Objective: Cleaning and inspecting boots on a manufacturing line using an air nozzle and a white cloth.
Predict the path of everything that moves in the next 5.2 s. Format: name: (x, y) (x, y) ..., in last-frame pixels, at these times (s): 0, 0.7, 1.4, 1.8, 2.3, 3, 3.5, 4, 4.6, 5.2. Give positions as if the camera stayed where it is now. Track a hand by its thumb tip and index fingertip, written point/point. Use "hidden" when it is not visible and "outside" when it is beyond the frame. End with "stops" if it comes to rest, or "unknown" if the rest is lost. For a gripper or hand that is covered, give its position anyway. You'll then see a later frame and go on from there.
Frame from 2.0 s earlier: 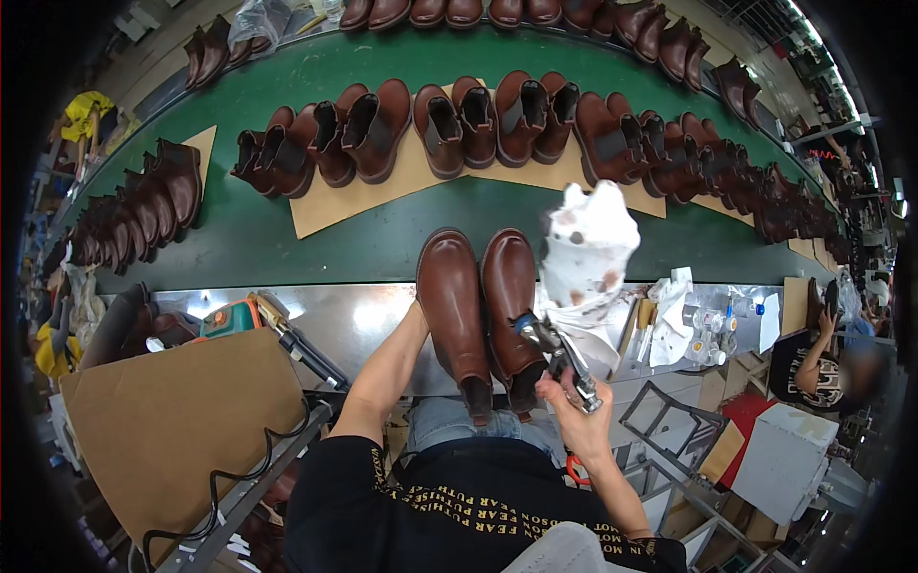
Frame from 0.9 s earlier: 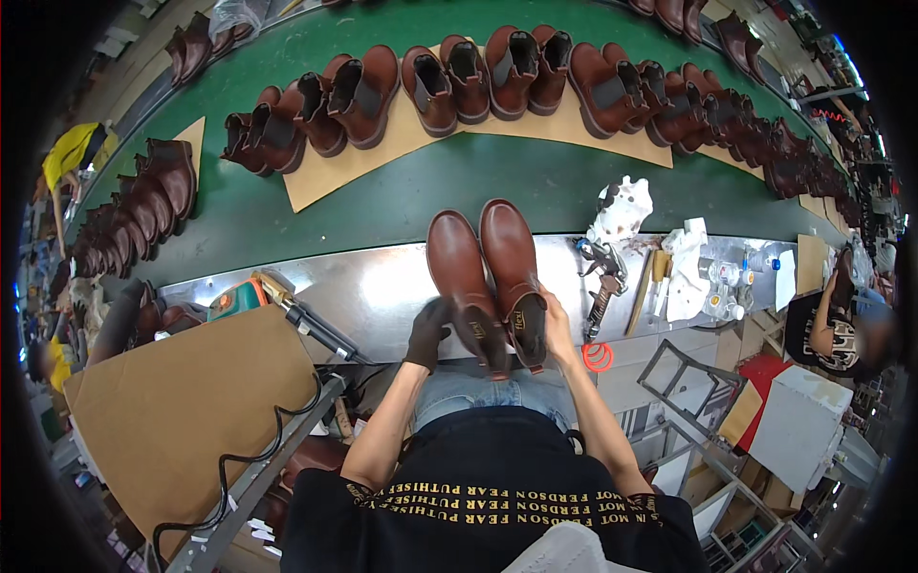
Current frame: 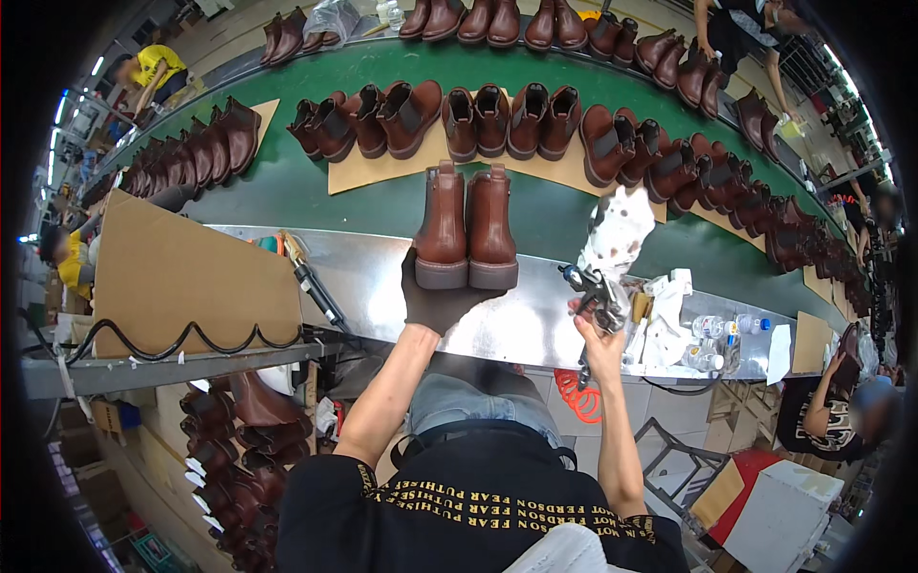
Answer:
spray gun wrapped in stained white cloth: (608, 269) (571, 275) (533, 236) (535, 240) (546, 223) (599, 285) (599, 285) (599, 285) (566, 257) (545, 237)
brown leather ankle boot: (442, 229) (440, 226) (441, 225) (441, 220) (437, 230) (422, 264) (420, 280) (491, 257) (471, 242) (451, 246)
brown leather ankle boot: (491, 229) (491, 225) (486, 236) (486, 227) (486, 235) (457, 296) (433, 206) (433, 259) (417, 255) (400, 258)
left hand: (445, 252)/(454, 223) (449, 247)/(463, 216) (490, 275)/(466, 227) (460, 246)/(471, 217) (484, 262)/(458, 205) (412, 317)/(418, 282) (417, 252)/(443, 220) (451, 263)/(464, 240) (429, 247)/(432, 231) (417, 239)/(422, 226)
right hand: (577, 319)/(580, 310) (560, 368)/(573, 327) (523, 333)/(540, 290) (520, 335)/(536, 294) (517, 314)/(535, 274) (471, 328)/(466, 296) (435, 228)/(455, 224) (589, 340)/(606, 323) (531, 315)/(532, 315) (509, 305)/(518, 311)

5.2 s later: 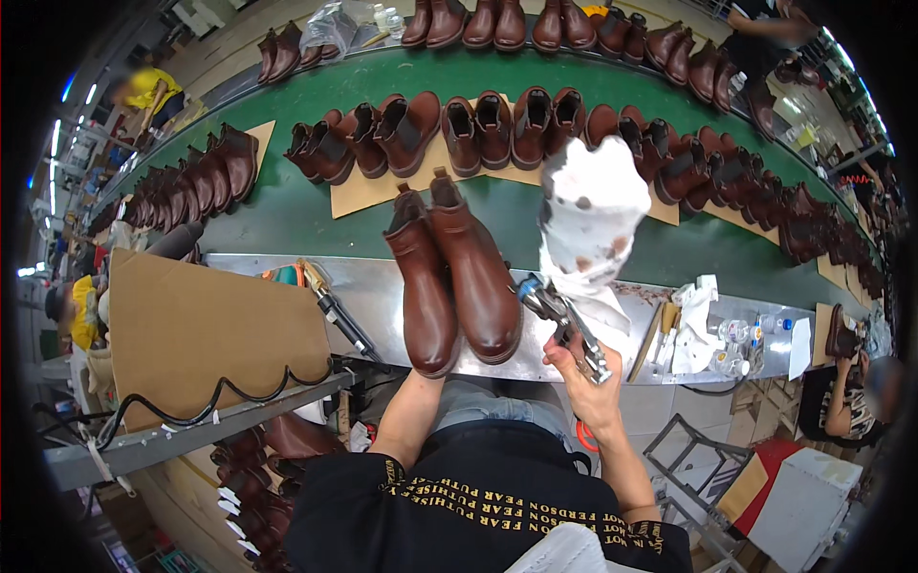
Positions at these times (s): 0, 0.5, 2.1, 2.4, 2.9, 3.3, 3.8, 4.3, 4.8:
spray gun wrapped in stained white cloth: (582, 272) (586, 271) (609, 292) (614, 290) (621, 290) (637, 275) (629, 305) (624, 289) (629, 293)
brown leather ankle boot: (476, 272) (465, 279) (453, 293) (458, 290) (287, 109) (249, 182) (273, 156) stops
brown leather ankle boot: (423, 286) (410, 289) (403, 307) (420, 304) (250, 150) (228, 204) (248, 174) stops
brown leather ankle boot: (306, 150) (306, 150) (306, 150) (306, 150) (306, 150) (306, 150) (308, 135) (259, 143) (497, 307)
brown leather ankle boot: (330, 148) (330, 148) (330, 148) (330, 148) (330, 148) (330, 148) (329, 146) (298, 144) (539, 317)
left hand: (441, 267)/(444, 251) (425, 253)/(428, 239) (372, 264)/(367, 256) (450, 267)/(434, 266) (253, 113)/(253, 113) (209, 167)/(207, 156) (304, 163)/(299, 159) (261, 165)/(255, 163) (474, 313)/(475, 321)
right hand: (549, 346)/(557, 348) (557, 342)/(567, 323) (595, 322)/(597, 327) (602, 324)/(600, 326) (606, 328)/(603, 329) (599, 354)/(596, 353) (612, 342)/(614, 344) (616, 331)/(640, 326) (578, 309)/(565, 308)

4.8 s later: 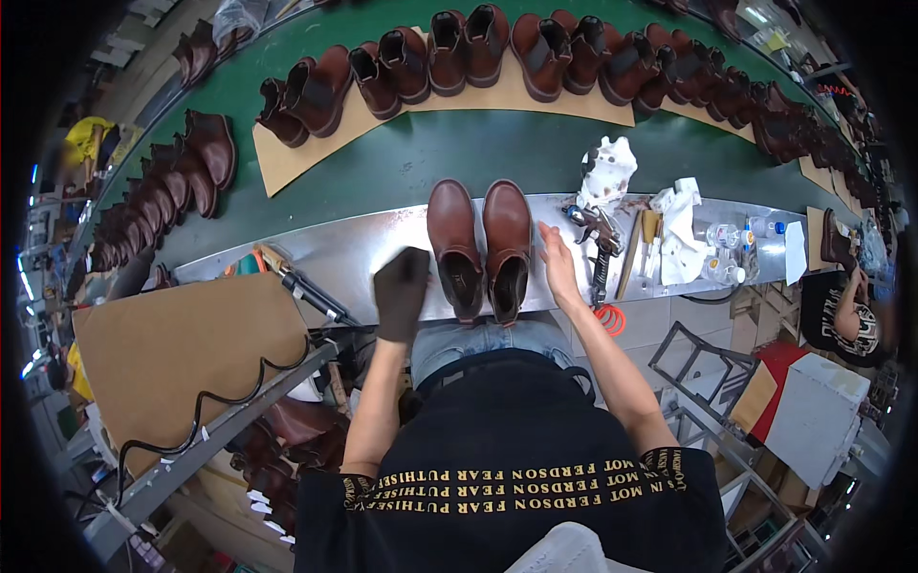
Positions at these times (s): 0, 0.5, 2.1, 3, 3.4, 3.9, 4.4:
brown leather ankle boot: (455, 246) (495, 250) (440, 248) (448, 245) (409, 229) (228, 203) (220, 204)
brown leather ankle boot: (506, 246) (513, 212) (502, 250) (533, 253) (440, 267) stops
left hand: (431, 259)/(435, 266) (409, 221)/(454, 232) (434, 202)/(431, 195) (432, 210)/(435, 199) (406, 201)/(398, 171) (193, 218)/(212, 224) (192, 221)/(200, 192)
right hand: (547, 232)/(534, 232) (547, 249)/(521, 253) (485, 234)/(537, 188) (515, 229)/(565, 187) (405, 204)/(423, 130) (512, 242)/(515, 219) (523, 255)/(532, 234)

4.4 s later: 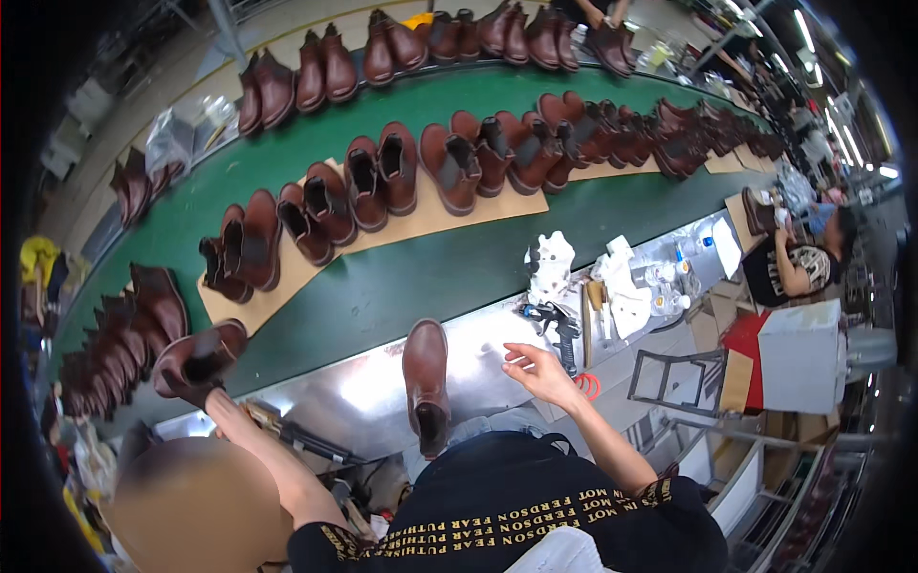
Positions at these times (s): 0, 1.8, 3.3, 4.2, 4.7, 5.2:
brown leather ankle boot: (198, 361) (459, 328) (597, 374) (466, 357) (466, 362) (482, 355)
brown leather ankle boot: (426, 384) (426, 384) (426, 384) (412, 370) (425, 383) (440, 375)
left hand: (175, 383)/(175, 350) (371, 276)/(407, 265) (588, 329)/(569, 318) (385, 354)/(399, 356) (383, 330)/(405, 317) (401, 315)/(414, 304)
right hand: (506, 368)/(506, 346) (747, 292)/(755, 285) (594, 301)/(584, 300) (482, 341)/(486, 336) (508, 360)/(525, 334) (550, 345)/(552, 339)

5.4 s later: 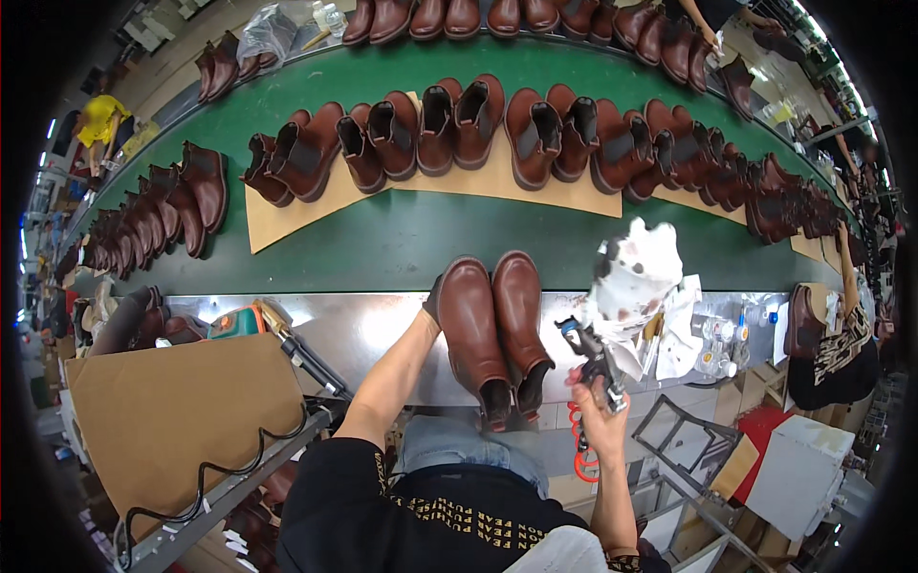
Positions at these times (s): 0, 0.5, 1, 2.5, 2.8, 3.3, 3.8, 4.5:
spray gun wrapped in stained white cloth: (617, 312) (584, 337) (562, 332) (574, 288) (605, 318) (614, 317) (605, 315) (605, 315)
brown leather ankle boot: (521, 327) (521, 334) (520, 328) (515, 334) (517, 336) (535, 349) (518, 348) (540, 349)
brown leather ankle boot: (472, 332) (473, 345) (474, 344) (466, 339) (466, 337) (485, 354) (456, 349) (487, 342)
left hand: (458, 270)/(472, 266) (477, 290)/(487, 284) (473, 289)/(482, 286) (490, 304)/(490, 294) (462, 288)/(476, 291) (470, 281)/(491, 289) (406, 340)/(407, 336) (465, 354)/(475, 337)
right hand: (573, 385)/(576, 373) (548, 422)/(561, 392) (534, 419)/(547, 389) (542, 368)/(554, 351) (560, 387)/(565, 380) (583, 347)/(589, 367) (563, 381)/(575, 369) (560, 356)/(563, 332)

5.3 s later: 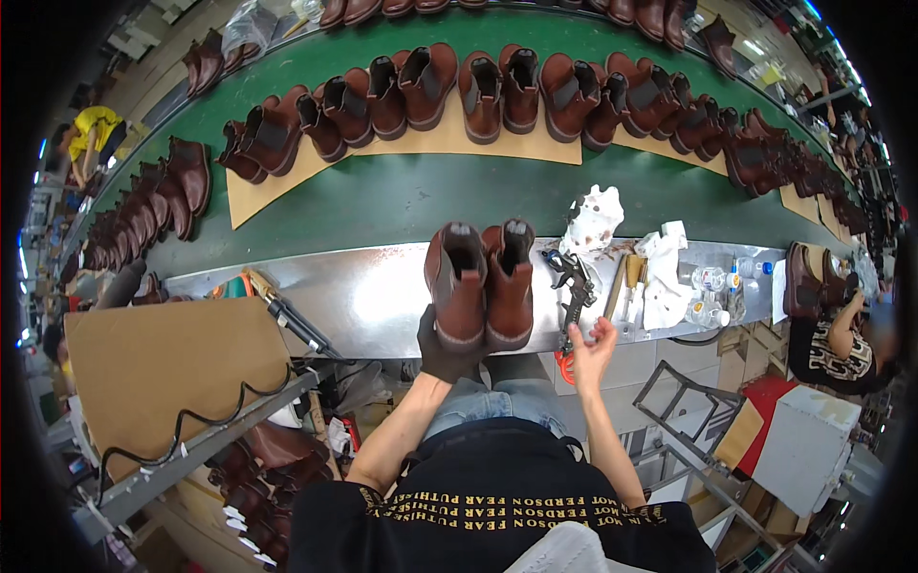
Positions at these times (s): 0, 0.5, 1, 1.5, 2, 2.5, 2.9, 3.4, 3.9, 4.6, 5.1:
spray gun wrapped in stained white cloth: (582, 255) (653, 256) (675, 271) (685, 293) (677, 275) (581, 263) (592, 263) stops
brown leather ankle boot: (508, 284) (520, 225) (526, 218) (532, 218) (537, 225) (494, 284) (499, 304) (532, 316) (539, 312) (546, 345) (530, 346)
brown leather ankle boot: (456, 284) (465, 226) (471, 217) (478, 221) (484, 226) (445, 274) (455, 285) stops
white cloth: (663, 282) (663, 282) (663, 282) (663, 282) (663, 282) (663, 282) (668, 291) (667, 361) (680, 335) (661, 377) (565, 411)
left hand: (464, 323)/(466, 294) (527, 277)/(485, 232) (514, 253)/(493, 217) (490, 251)/(501, 213) (517, 253)/(502, 220) (425, 313)/(462, 287) (440, 334)/(480, 318) (525, 305)/(532, 281) (582, 298)/(569, 291) (520, 332)/(526, 317) (530, 339)/(517, 336)
right hand: (571, 323)/(588, 316) (608, 313)/(611, 303) (620, 360)/(630, 348) (624, 362)/(631, 369) (619, 322)/(619, 330) (567, 314)/(576, 300) (675, 294)/(682, 279) (681, 373)/(681, 366) (709, 325)/(711, 314) (653, 348)/(653, 323) (538, 385)/(545, 379)

